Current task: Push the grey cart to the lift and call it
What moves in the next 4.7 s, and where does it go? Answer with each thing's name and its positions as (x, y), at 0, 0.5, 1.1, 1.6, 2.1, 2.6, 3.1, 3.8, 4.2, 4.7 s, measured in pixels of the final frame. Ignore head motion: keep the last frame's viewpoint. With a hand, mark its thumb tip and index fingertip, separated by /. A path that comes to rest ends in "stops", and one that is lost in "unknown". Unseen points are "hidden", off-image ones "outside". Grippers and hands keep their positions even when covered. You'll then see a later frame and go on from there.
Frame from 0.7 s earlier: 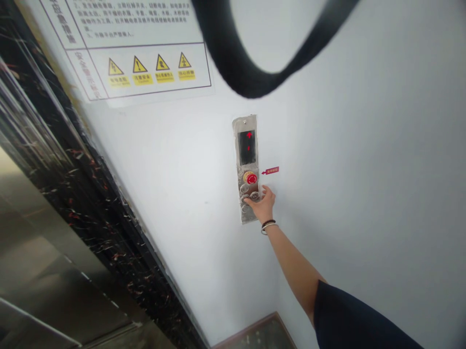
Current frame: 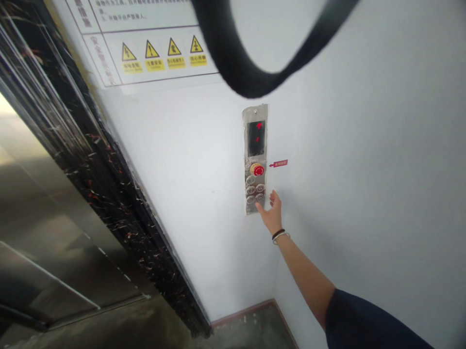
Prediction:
right hand: (258, 205)/(272, 194) outside outside outside outside outside outside outside outside outside

